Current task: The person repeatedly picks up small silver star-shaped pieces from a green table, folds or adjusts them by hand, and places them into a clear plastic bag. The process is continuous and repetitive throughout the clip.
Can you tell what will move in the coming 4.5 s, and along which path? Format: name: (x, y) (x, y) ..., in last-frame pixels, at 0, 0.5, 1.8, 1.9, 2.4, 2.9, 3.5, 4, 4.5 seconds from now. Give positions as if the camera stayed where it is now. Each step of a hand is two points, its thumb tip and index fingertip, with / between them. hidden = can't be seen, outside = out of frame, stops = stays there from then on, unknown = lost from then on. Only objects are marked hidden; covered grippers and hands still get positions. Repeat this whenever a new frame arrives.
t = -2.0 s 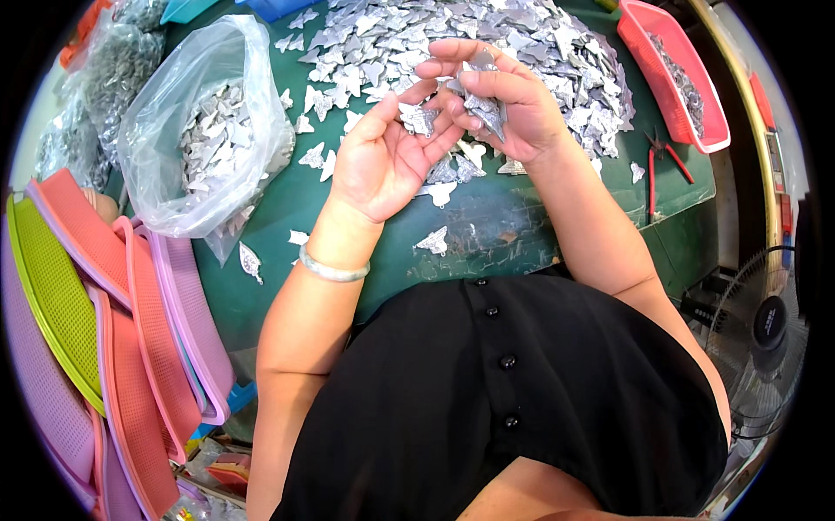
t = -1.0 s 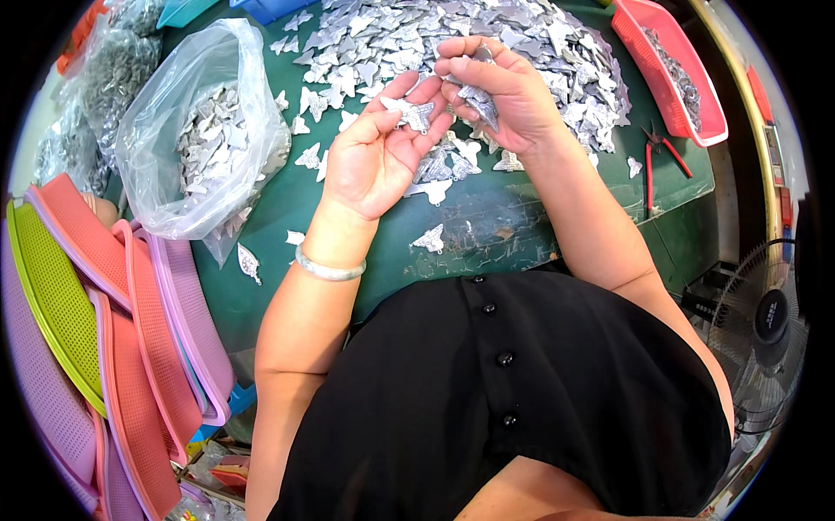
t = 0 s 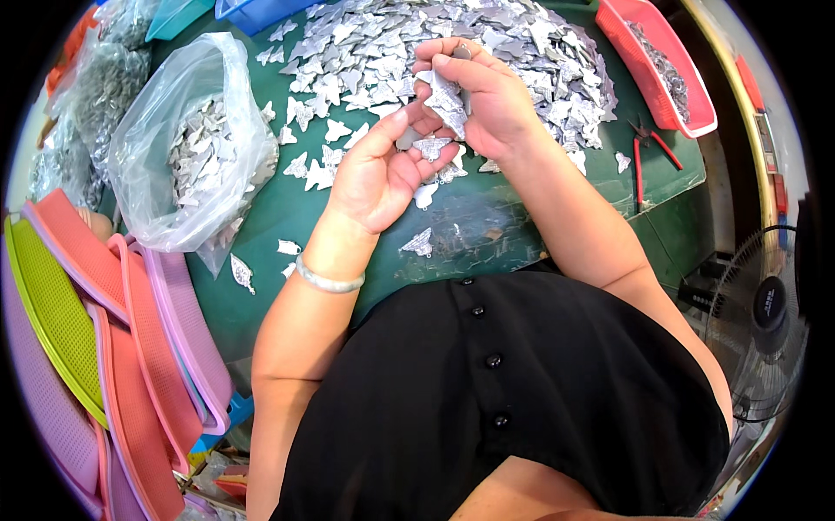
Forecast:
handful of silver butterfly-shaped pieces: (441, 112) (436, 117) (428, 109) (428, 113) (418, 125) (414, 120) (415, 118) (409, 123) (396, 122)
left hand: (398, 112)/(429, 106) (427, 134)/(425, 116) (387, 112)/(409, 112) (398, 109)/(420, 109) (384, 107)/(423, 98) (383, 107)/(412, 98) (390, 120)/(410, 96) (387, 120)/(405, 93) (359, 106)/(383, 99)
right hand: (440, 60)/(422, 52) (432, 72)/(425, 51) (452, 72)/(430, 40) (447, 76)/(427, 44) (451, 68)/(432, 35) (435, 78)/(422, 50) (450, 83)/(423, 43) (450, 87)/(427, 43) (439, 98)/(410, 50)

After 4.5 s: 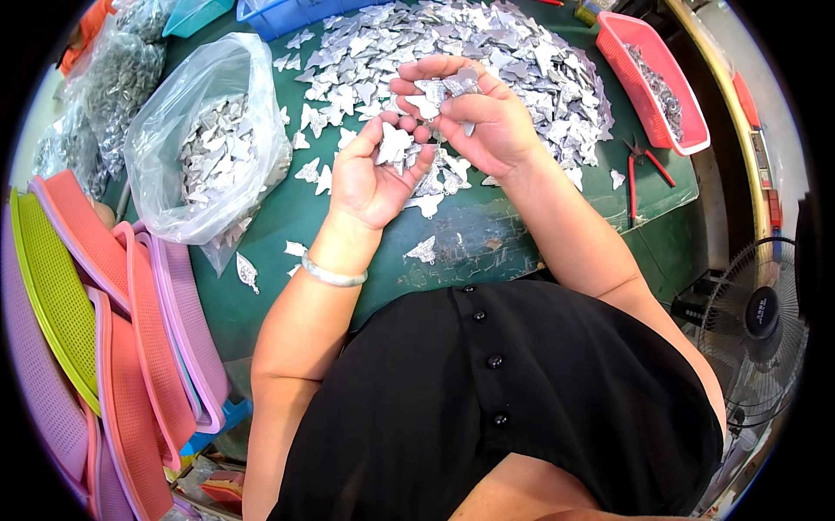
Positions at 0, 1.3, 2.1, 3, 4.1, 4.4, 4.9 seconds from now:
left hand: (372, 117)/(395, 112) (368, 133)/(410, 91) (366, 125)/(418, 90) (378, 120)/(376, 147) (368, 115)/(419, 96) (366, 115)/(414, 100) (362, 111)/(411, 96)
right hand: (449, 113)/(426, 67) (434, 103)/(408, 70) (454, 96)/(419, 52) (441, 42)/(408, 49) (472, 43)/(427, 55) (449, 62)/(417, 76) (399, 100)/(369, 93)

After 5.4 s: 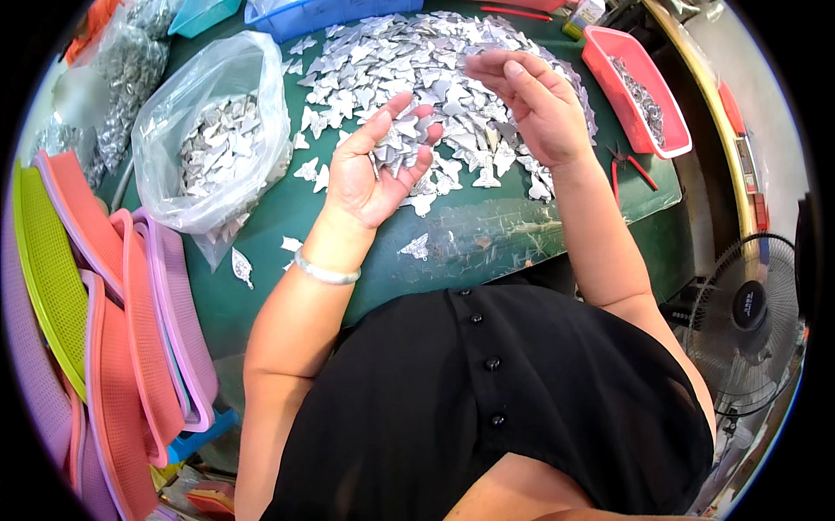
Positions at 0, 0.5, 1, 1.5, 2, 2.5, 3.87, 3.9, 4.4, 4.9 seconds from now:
handful of silver butterfly-shaped pieces: (398, 142) (200, 105) hidden hidden hidden hidden hidden hidden hidden hidden
handful of silver butterfly-shaped pieces: hidden hidden hidden (463, 57) (446, 106) (430, 115) (446, 131) (446, 131) (436, 129) (429, 131)
left hand: (378, 113)/(404, 98) (217, 89)/(215, 76) (307, 106)/(296, 76) (414, 156)/(414, 132) (389, 99)/(403, 92) (376, 117)/(393, 108) (394, 125)/(411, 126) (399, 128)/(415, 128) (389, 116)/(396, 118) (380, 120)/(384, 115)
right hand: (512, 66)/(483, 58) (493, 110)/(500, 49) (440, 112)/(430, 72) (451, 61)/(448, 49) (442, 82)/(431, 79) (440, 100)/(425, 91) (452, 100)/(438, 102) (451, 101)/(437, 102) (440, 107)/(421, 104) (443, 115)/(413, 102)

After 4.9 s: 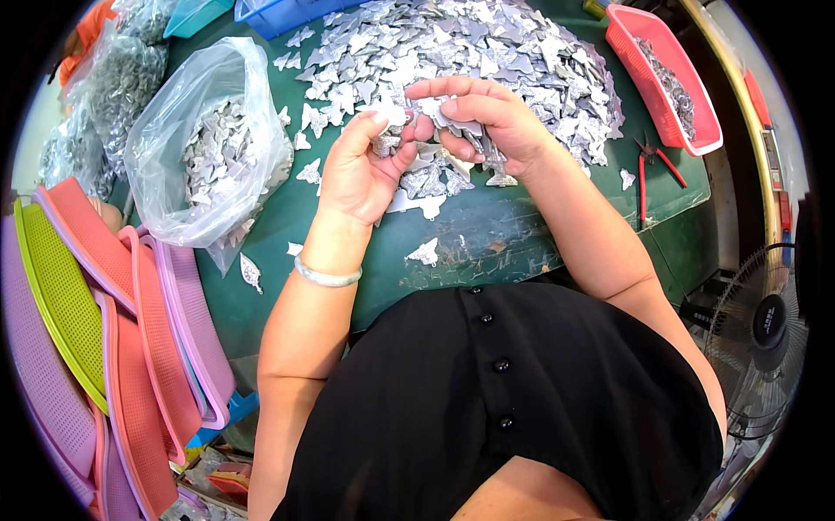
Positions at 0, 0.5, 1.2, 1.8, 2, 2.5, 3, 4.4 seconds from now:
handful of silver butterfly-shaped pieces: (436, 126) (425, 132) (426, 133) (407, 132) (398, 139) (400, 141) (419, 147) (422, 147)
left hand: (381, 116)/(386, 109) (400, 121)/(407, 120) (390, 116)/(403, 119) (386, 119)/(390, 113) (382, 114)/(397, 110) (377, 112)/(405, 111) (417, 128)/(420, 116) (406, 127)/(424, 126)
right hand: (449, 110)/(416, 95) (439, 131)/(407, 100) (438, 107)/(415, 106) (439, 110)/(417, 106) (433, 124)/(412, 121) (439, 121)/(411, 100) (438, 143)/(402, 100) (436, 91)/(415, 103)

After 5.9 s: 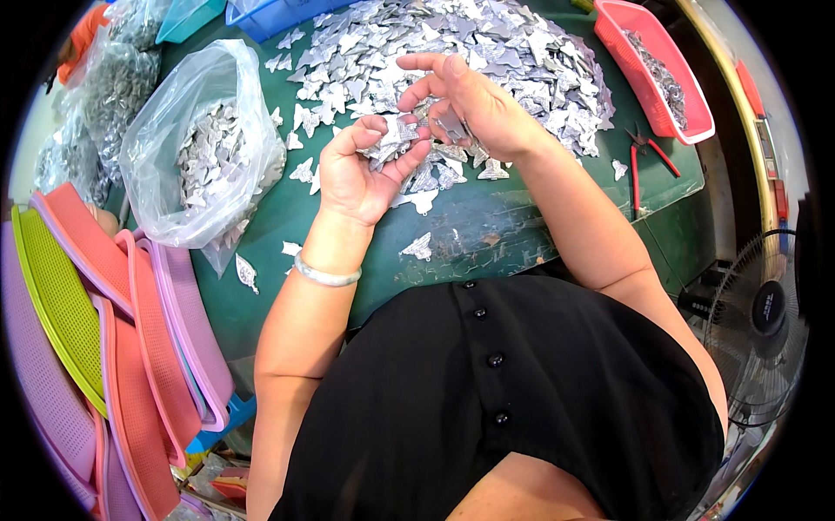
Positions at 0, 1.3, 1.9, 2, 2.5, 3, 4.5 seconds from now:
handful of silver butterfly-shaped pieces: (394, 141) (401, 149) (401, 147) (401, 148) (396, 159) (398, 153) (409, 154)
left hand: (374, 126)/(387, 118) (368, 106)/(399, 99) (366, 106)/(413, 104) (358, 102)/(418, 97) (342, 107)/(392, 102) (375, 108)/(411, 108) (374, 105)/(428, 112)
right hand: (446, 63)/(406, 67) (408, 106)/(358, 85) (448, 75)/(419, 50) (447, 76)/(416, 53) (399, 132)/(358, 112) (432, 128)/(402, 106) (401, 75)/(379, 52)

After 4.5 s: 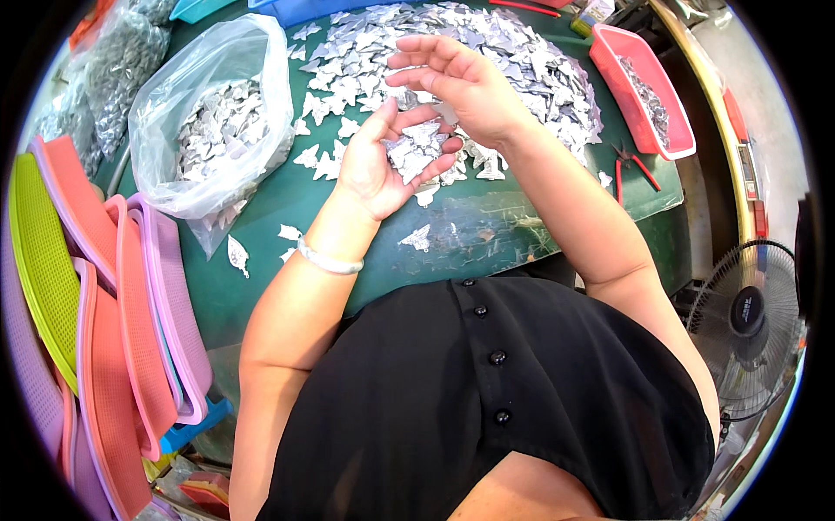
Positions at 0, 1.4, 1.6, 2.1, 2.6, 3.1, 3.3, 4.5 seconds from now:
handful of silver butterfly-shaped pieces: hidden hidden hidden (493, 85) (475, 68) (435, 93) (428, 99) (417, 118)
left hand: (389, 99)/(437, 112) (210, 86)/(205, 67) (242, 77)/(231, 58) (428, 116)/(427, 93) (414, 101)/(423, 93) (419, 108)/(403, 93) (410, 109)/(398, 94) (388, 102)/(393, 98)
right hand: (420, 73)/(400, 51) (474, 112)/(475, 63) (482, 105)/(483, 77) (486, 99)/(493, 91) (480, 41)/(460, 44) (449, 80)/(434, 68) (444, 87)/(432, 73) (430, 109)/(409, 89)

